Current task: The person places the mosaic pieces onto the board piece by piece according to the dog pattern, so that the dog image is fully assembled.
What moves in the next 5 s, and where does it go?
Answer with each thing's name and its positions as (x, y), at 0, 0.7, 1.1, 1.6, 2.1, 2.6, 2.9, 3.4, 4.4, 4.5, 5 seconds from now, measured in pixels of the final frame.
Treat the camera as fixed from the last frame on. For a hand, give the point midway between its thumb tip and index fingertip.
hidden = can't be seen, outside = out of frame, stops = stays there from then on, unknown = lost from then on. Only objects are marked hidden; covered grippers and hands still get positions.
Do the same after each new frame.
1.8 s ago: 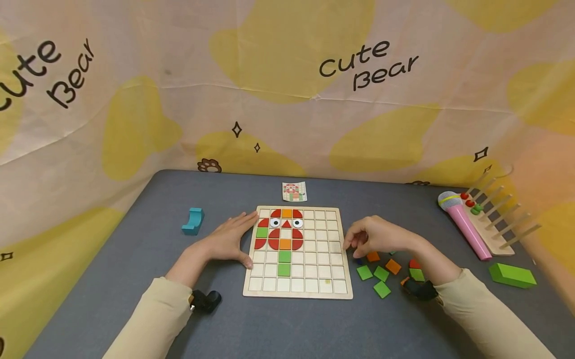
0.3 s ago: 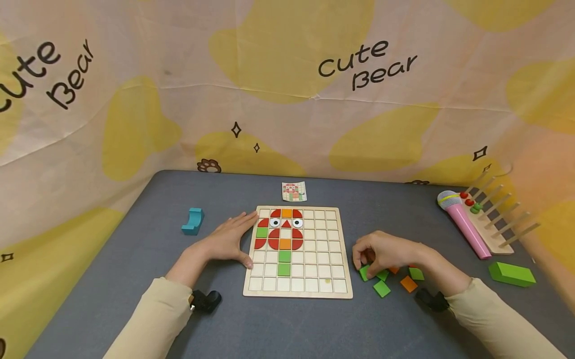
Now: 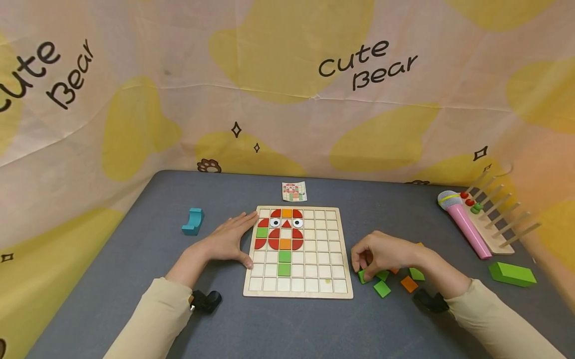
light green square tile: (363, 276) (323, 276) (296, 277) (284, 283) stops
right hand: (358, 278) (318, 277) (292, 273) (282, 277) (282, 280) (280, 281) (279, 281) (303, 256) (367, 249) (368, 251) (368, 257)

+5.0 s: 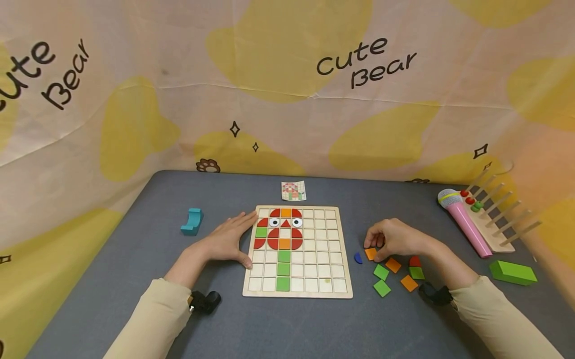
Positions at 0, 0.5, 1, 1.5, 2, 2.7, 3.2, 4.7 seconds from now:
orange square tile: (371, 254) (371, 252) (366, 250) (339, 246) (308, 251) (297, 256) stops
right hand: (367, 256) (369, 255) (362, 249) (334, 245) (303, 248) (294, 254) (293, 256) (365, 232)

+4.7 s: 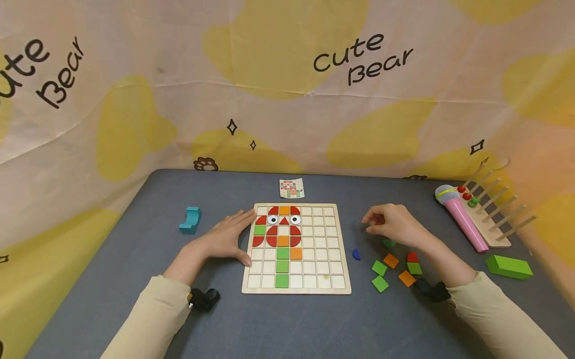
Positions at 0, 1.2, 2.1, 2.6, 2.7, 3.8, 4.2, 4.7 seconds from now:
orange square tile: (391, 261) (391, 262) (384, 254) (353, 248) (345, 247) (296, 263) stops
right hand: (363, 229) (390, 262) (382, 255) (347, 249) (340, 250) (293, 262) stops

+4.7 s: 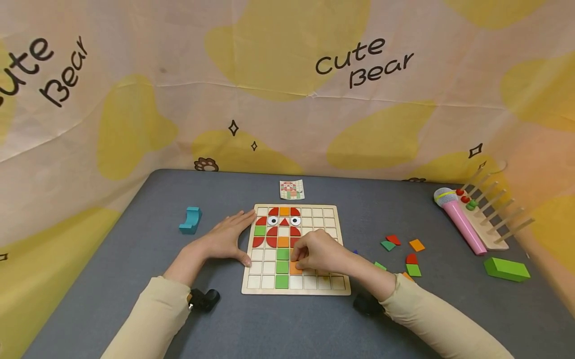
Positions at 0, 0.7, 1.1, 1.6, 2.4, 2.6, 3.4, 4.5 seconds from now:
orange square tile: (417, 245) (417, 245) (417, 245) (417, 245) (417, 245) (417, 245) (413, 239) (324, 248)
right hand: (291, 267) (291, 266) (311, 249) (363, 228) (406, 240) (411, 245) (406, 239) (319, 245)

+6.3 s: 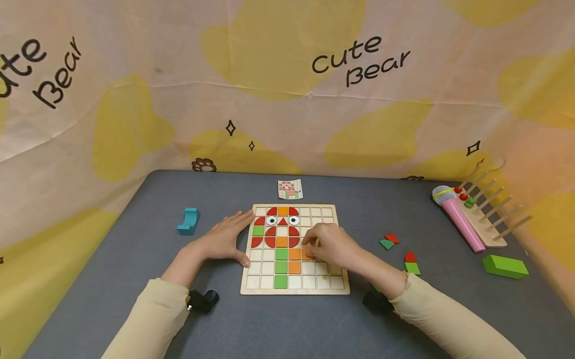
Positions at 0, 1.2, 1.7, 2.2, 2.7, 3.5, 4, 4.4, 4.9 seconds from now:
orange square tile: (405, 279) (405, 279) (405, 279) (403, 273) (388, 266) (327, 265) (310, 261) (308, 268) (308, 268)
right hand: (302, 250) (391, 270) (405, 280) (401, 274) (384, 267) (323, 265) (308, 259) (306, 265) (306, 266)

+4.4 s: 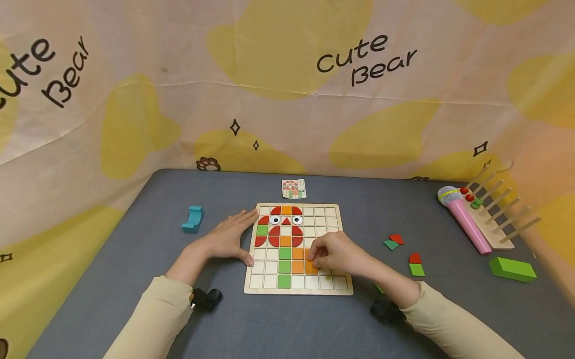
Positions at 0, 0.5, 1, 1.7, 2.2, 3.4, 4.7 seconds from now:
dark green tile: (391, 244) (391, 244) (391, 244) (391, 244) (391, 244) (383, 240) (324, 254)
right hand: (309, 265) (309, 265) (315, 256) (370, 229) (384, 242) (379, 242) (318, 252)

